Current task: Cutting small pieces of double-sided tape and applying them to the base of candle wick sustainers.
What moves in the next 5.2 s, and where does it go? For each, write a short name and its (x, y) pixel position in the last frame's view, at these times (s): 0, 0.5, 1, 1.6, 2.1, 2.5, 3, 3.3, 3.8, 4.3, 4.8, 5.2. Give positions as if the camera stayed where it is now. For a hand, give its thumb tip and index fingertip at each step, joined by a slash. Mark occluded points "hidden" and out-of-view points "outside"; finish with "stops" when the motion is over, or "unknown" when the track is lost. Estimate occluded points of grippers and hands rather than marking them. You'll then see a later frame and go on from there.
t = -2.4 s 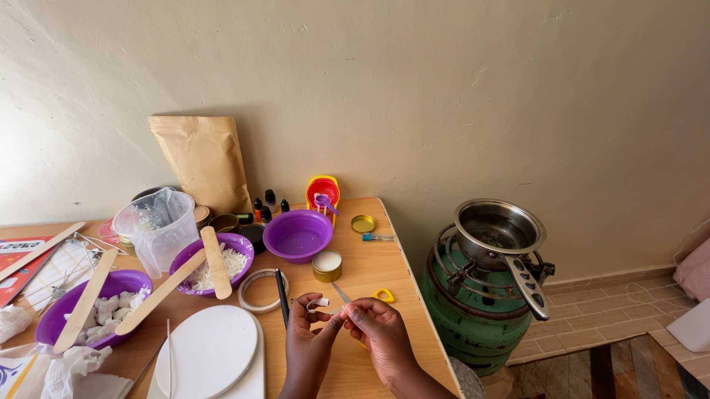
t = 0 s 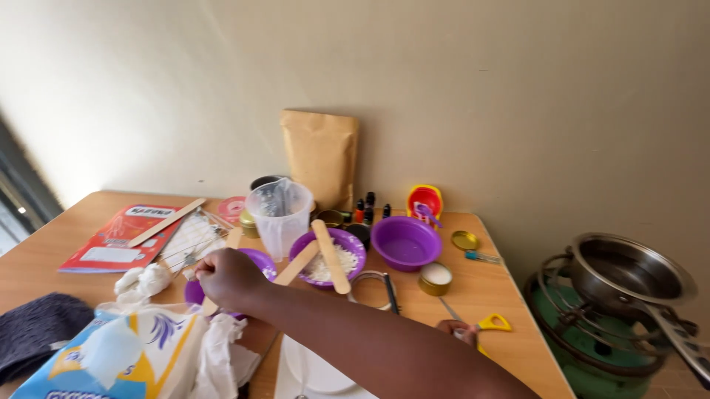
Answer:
candle wick with metal sustainer: (303, 369) (303, 369) (303, 369) (303, 369) (303, 369) (391, 330) (479, 291) (493, 319) (502, 329) (489, 374) (491, 370) (505, 380)
white strip of double-sided tape: hidden hidden hidden (498, 359) (501, 360) (495, 352) (521, 317) (524, 310) (525, 313) (491, 334) (490, 338) (501, 335)
right hand: (201, 274)/(195, 280) (174, 237)/(177, 214) (490, 329)/(488, 312) (508, 362)/(504, 362) (502, 361)/(502, 360) (496, 356)/(493, 353) (519, 322)/(513, 325) (523, 319)/(516, 314) (527, 320)/(520, 317) (494, 336)/(493, 348) (497, 346)/(496, 351) (511, 338)/(509, 343)

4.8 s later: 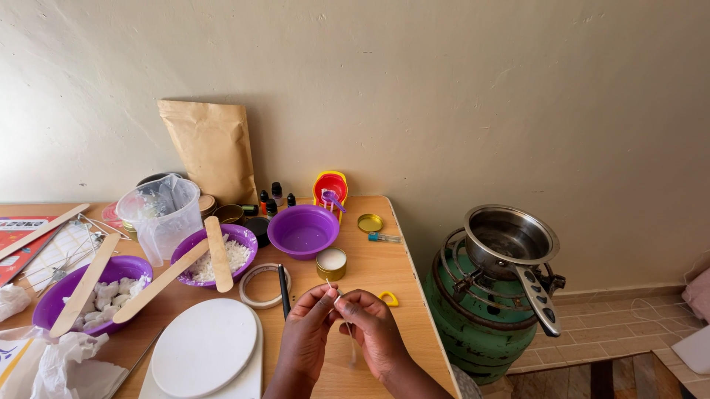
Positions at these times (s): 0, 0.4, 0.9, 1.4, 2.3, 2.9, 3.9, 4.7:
candle wick with metal sustainer: (347, 325) (360, 331) (357, 324) (357, 324) (351, 331) (345, 337) (331, 340) (340, 340)
white strip of double-sided tape: (336, 297) (347, 292) (352, 290) (353, 291) (341, 295) (337, 295) (325, 299) (325, 300)
left hand: (332, 293)/(335, 288) (350, 302)/(351, 292) (353, 306)/(353, 292) (354, 306)/(355, 293) (333, 292)/(342, 295) (327, 292)/(335, 299) (317, 288)/(326, 294) (314, 288)/(322, 292)
right hand: (340, 303)/(340, 307) (353, 293)/(354, 298) (355, 290)/(356, 300) (356, 289)/(356, 298) (352, 294)/(346, 299) (341, 301)/(340, 303) (329, 313)/(334, 317) (327, 317)/(331, 314)

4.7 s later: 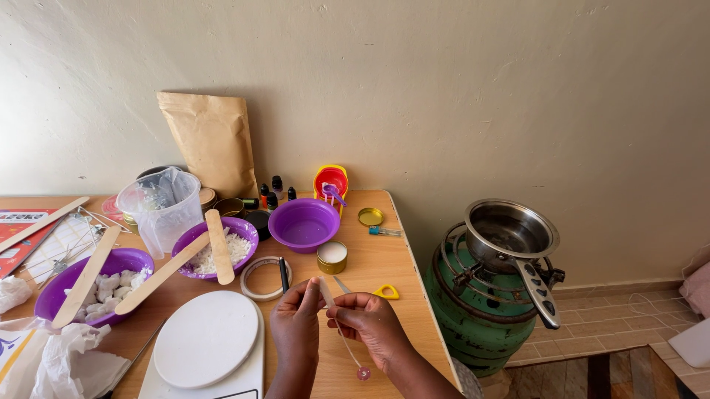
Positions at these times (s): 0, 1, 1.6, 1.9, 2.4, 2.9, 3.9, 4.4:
candle wick with metal sustainer: (341, 331) (347, 329) (330, 323) (321, 324) (323, 326) (325, 292) (283, 285) (291, 294)
yellow-handled scissors: (372, 296) (372, 296) (362, 305) (359, 306) (359, 311) (366, 315) (327, 319) (313, 320)
white strip of double-sided tape: (326, 293) (326, 286) (316, 279) (314, 278) (331, 284) (345, 272) (292, 257) (313, 260)
left hand: (315, 280)/(323, 284) (330, 286)/(330, 287) (316, 278)/(319, 275) (311, 278)/(317, 273) (329, 299)/(326, 277) (326, 289)/(333, 276) (282, 281)/(279, 272) (298, 282)/(291, 278)
right hand: (328, 309)/(332, 306) (333, 307)/(343, 289) (369, 319)/(368, 314) (370, 319)/(365, 296) (375, 330)/(364, 306) (368, 328)/(378, 326) (329, 344)/(357, 328) (324, 352)/(345, 335)

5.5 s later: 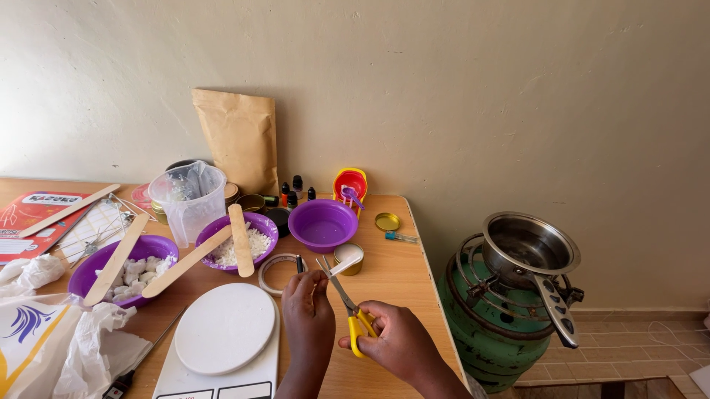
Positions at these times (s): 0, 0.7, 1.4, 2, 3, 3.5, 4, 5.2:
candle wick with metal sustainer: (317, 286) (327, 285) (330, 292) (329, 290) (334, 292) (322, 286) (347, 303) (389, 337)
yellow-handled scissors: (352, 310) (351, 314) (352, 316) (353, 319) (352, 319) (353, 306) (352, 297) (389, 332)
white strip of double-sided tape: (345, 264) (353, 269) (354, 275) (349, 275) (342, 236) (342, 236) (342, 236) (301, 219)
left hand: (321, 283)/(328, 280) (327, 291)/(335, 288) (330, 297)/(339, 295) (326, 297)/(335, 295) (331, 297)/(338, 292) (319, 288)/(325, 287) (354, 306)/(355, 316) (388, 340)/(378, 346)
right hand: (338, 345)/(361, 333) (334, 348)/(366, 340) (335, 345)/(366, 345) (340, 348)/(363, 348) (339, 342)/(356, 344) (335, 336)/(358, 330) (353, 330)/(358, 301) (332, 226)/(334, 223)

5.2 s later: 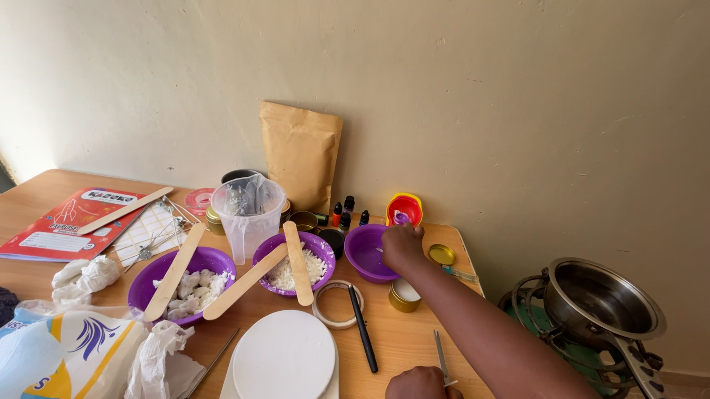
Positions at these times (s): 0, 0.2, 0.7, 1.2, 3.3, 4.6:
candle wick with metal sustainer: (449, 385) (449, 385) (452, 384) (452, 383) hidden (384, 314)
white strip of double-sided tape: (380, 250) (384, 248) (411, 247) (418, 251) hidden hidden
left hand: (449, 388)/(435, 392) (449, 389)/(435, 390) (451, 388)/(437, 391) (461, 388)/(441, 391) (427, 341)/(415, 342) (375, 321)/(377, 307)
right hand: (388, 253)/(389, 250) (401, 242)/(397, 249) (407, 246)/(408, 248) (411, 251)/(413, 249) (357, 260)/(356, 238) outside/(457, 378)

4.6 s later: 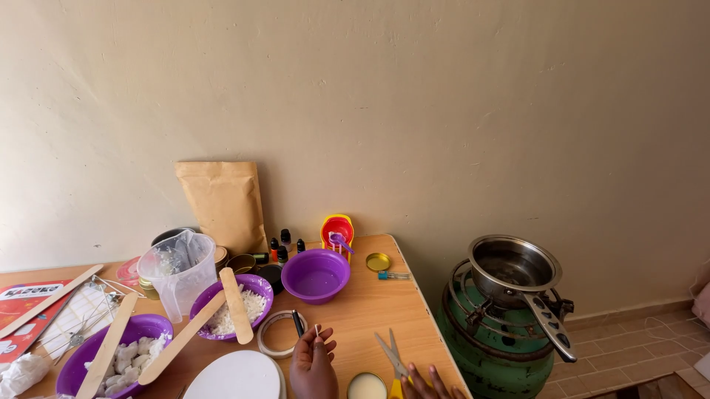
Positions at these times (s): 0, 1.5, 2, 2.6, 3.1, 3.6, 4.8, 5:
candle wick with metal sustainer: (317, 331) (336, 356) stops
yellow-handled scissors: (401, 371) (408, 334) stops
roll of double-sided tape: (282, 334) (285, 333) (292, 311) (369, 338) (368, 345) (377, 350) (371, 355) (369, 363)
small gold candle tin: (366, 389) outside stops
left hand: (317, 342)/(318, 328) (282, 355)/(289, 352) (285, 334)/(295, 313) (363, 369)/(368, 358) (358, 384)/(372, 366) (359, 378)/(375, 377) (382, 384)/(379, 373) (382, 393)/(375, 380)
right hand: (403, 394)/(403, 373) (384, 383)/(378, 370) (388, 383)/(381, 374) (374, 332)/(377, 295) (358, 378)/(370, 311) (393, 343)/(378, 313) (394, 338)/(368, 318) (377, 367)/(366, 326)

